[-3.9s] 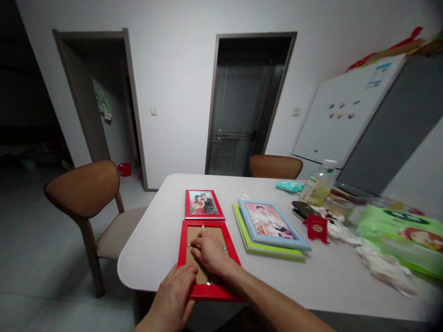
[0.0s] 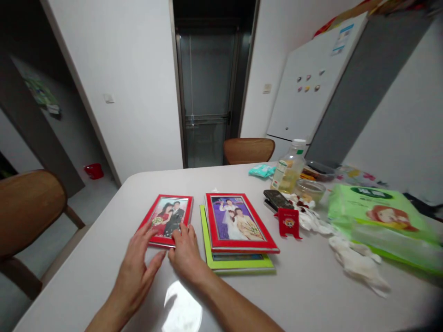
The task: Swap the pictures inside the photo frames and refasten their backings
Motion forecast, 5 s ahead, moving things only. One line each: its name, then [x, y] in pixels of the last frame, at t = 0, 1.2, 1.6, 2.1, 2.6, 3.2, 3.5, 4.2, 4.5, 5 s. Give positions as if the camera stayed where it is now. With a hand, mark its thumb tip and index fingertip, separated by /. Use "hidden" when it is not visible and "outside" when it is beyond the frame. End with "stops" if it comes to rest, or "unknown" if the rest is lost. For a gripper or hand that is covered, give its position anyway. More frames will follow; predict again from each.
red picture frame: [167, 219] outside outside [111, 329] [107, 324] [116, 318] [117, 319] [114, 322] [108, 328] outside
left hand: [165, 250]/[160, 234] outside/[71, 312] outside/[95, 326] outside outside outside outside/[121, 327] outside/[122, 322] outside/[126, 313] [121, 320]/[121, 286]
right hand: [173, 249]/[173, 236] [142, 297]/[148, 266] [146, 324]/[140, 292] [148, 318]/[137, 305] [135, 323]/[131, 323] [135, 264]/[139, 259] [143, 258]/[143, 252] [169, 267]/[165, 271] [149, 291]/[155, 281] [152, 277]/[153, 254]

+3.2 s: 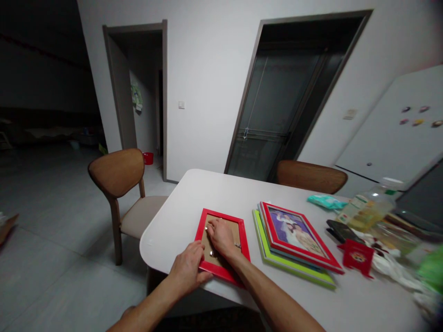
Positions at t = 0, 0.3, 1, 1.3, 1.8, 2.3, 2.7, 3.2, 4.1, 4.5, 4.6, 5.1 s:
red picture frame: [221, 243] [222, 243] [223, 243] [225, 243] [232, 249] [227, 243] [231, 242] [235, 237] [226, 250] [230, 252] stops
brown backing board with stand: [221, 243] [221, 244] [223, 243] [224, 242] [229, 236] [182, 227] [179, 231] [172, 233] stops
photo of couple in red dress and dark suit: hidden hidden hidden hidden hidden [223, 241] [228, 240] [224, 226] [195, 238] [194, 234] [195, 226] [221, 233]
left hand: [209, 276]/[207, 260] [209, 276]/[207, 256] [209, 275]/[208, 253] [210, 274]/[209, 250] [215, 249]/[210, 232] [175, 225]/[176, 224] [167, 228]/[165, 225] [235, 254]/[234, 226] [177, 245]/[178, 234] [195, 261]/[204, 236] [195, 250]/[202, 229] [200, 231]/[198, 221]
right hand: [211, 225]/[210, 224] [216, 224]/[213, 221] [236, 238]/[230, 240] [225, 244]/[225, 242] [230, 236]/[227, 223] [242, 242]/[242, 232] [249, 240]/[252, 224] [241, 226]/[250, 210] [241, 245]/[239, 235] [207, 229]/[212, 215] [206, 221]/[214, 207] [236, 233]/[232, 219]

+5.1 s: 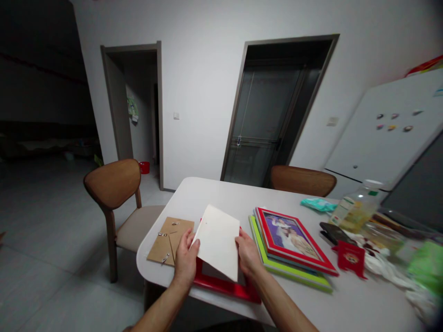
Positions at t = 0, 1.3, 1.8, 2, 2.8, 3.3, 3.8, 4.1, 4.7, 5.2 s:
red picture frame: [225, 264] [222, 254] [225, 257] [225, 257] [222, 252] [217, 249] stops
brown backing board with stand: [172, 242] [173, 243] [165, 244] [168, 238] [221, 248] [216, 245] [214, 248] [216, 248] [210, 250] [211, 247]
photo of couple in red dress and dark suit: [218, 241] [224, 250] [225, 256] [225, 256] hidden hidden hidden hidden hidden hidden
left hand: [197, 240]/[195, 229] [170, 260]/[168, 246] [162, 285]/[165, 255] [160, 269]/[167, 245] [222, 281]/[221, 265] [212, 287]/[212, 270] [209, 285]/[209, 261] [207, 286]/[209, 266] [206, 287]/[208, 270] [206, 287]/[209, 261]
right hand: [233, 240]/[229, 226] [198, 251]/[199, 238] [177, 261]/[178, 235] [181, 257]/[179, 232] [235, 267]/[229, 258] [219, 272]/[214, 272] [221, 277]/[214, 262] [233, 249]/[229, 249] [216, 251]/[215, 249] [201, 240]/[201, 244]

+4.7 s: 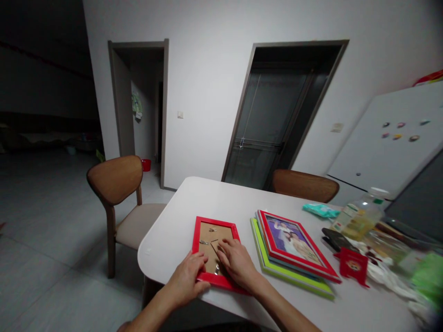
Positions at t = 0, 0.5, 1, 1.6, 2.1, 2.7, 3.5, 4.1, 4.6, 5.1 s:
red frame with purple wedding photo: [293, 242] [293, 242] [293, 242] [293, 242] [293, 242] [293, 242] [293, 242] [293, 242] [273, 250] [238, 228]
red picture frame: [218, 251] [218, 249] [218, 251] [219, 249] [223, 260] [212, 247] [242, 238] [318, 231] [288, 222] [247, 203]
brown backing board with stand: [217, 249] [218, 249] [216, 251] [216, 249] [216, 258] hidden hidden hidden hidden hidden
photo of couple in red dress and dark suit: hidden hidden hidden hidden hidden [213, 245] [243, 236] [320, 229] [291, 220] [249, 201]
light blue picture frame: [291, 267] [291, 267] [291, 267] [291, 267] [291, 267] [291, 267] [291, 267] [291, 267] [270, 255] [237, 231]
lime green picture frame: [289, 277] [289, 277] [289, 277] [289, 277] [289, 277] [289, 277] [289, 277] [289, 277] [270, 261] [236, 237]
left hand: [207, 287]/[210, 269] [208, 286]/[211, 261] [205, 286]/[209, 269] [205, 285]/[208, 261] [205, 294]/[214, 279] [198, 258]/[193, 248] [208, 245]/[200, 242] [282, 232]/[278, 221] [261, 230]/[252, 223] [227, 213]/[223, 209]
right hand: [219, 251]/[217, 249] [203, 240]/[202, 244] [212, 228]/[211, 230] [214, 222]/[216, 223] [243, 229]/[238, 230] [223, 250]/[227, 235] [253, 239]/[250, 224] [316, 227]/[310, 216] [296, 240]/[289, 228] [256, 217]/[252, 210]

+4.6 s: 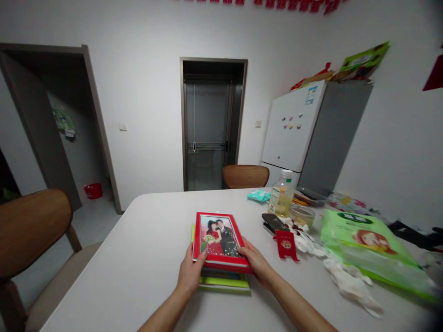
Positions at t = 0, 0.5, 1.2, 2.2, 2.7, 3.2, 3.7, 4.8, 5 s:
red frame with purple wedding photo: [221, 267] [181, 254] [170, 262] [158, 272] [89, 291] stops
red picture frame: [219, 238] [171, 231] [158, 236] [154, 243] [87, 312] [87, 312] [87, 312] outside outside
photo of couple in red dress and dark suit: [219, 236] [168, 229] [152, 235] [149, 243] outside outside outside hidden hidden
light blue picture frame: [221, 271] [183, 257] [171, 264] [159, 277] outside stops
lime green picture frame: [221, 280] [183, 268] [169, 276] [166, 280] [162, 265] stops
left hand: [204, 250]/[198, 241] [167, 242]/[165, 236] [155, 239]/[153, 230] [152, 256]/[149, 249] [139, 231]/[133, 216] [145, 245]/[136, 203] [127, 226]/[142, 268] outside outside
right hand: [237, 248]/[231, 235] [198, 234]/[196, 227] [194, 239]/[191, 228] [188, 249]/[186, 237] [171, 228]/[184, 202] [149, 239]/[163, 195] [157, 222]/[156, 257] [201, 281]/[208, 250] [193, 310]/[202, 272]

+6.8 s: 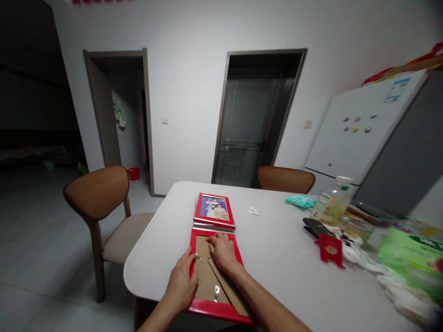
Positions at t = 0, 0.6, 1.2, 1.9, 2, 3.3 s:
brown backing board with stand: [215, 270] [216, 269] [215, 263] [214, 267] [214, 266] [168, 258]
left hand: [193, 271]/[197, 254] [193, 271]/[196, 254] [193, 273]/[197, 255] [194, 271]/[198, 255] [195, 272]/[201, 257] [160, 249]/[159, 253]
right hand: [211, 242]/[209, 241] [201, 253]/[199, 252] [215, 290]/[207, 291] [217, 276]/[212, 261] [217, 274]/[212, 258] [242, 263]/[242, 249]

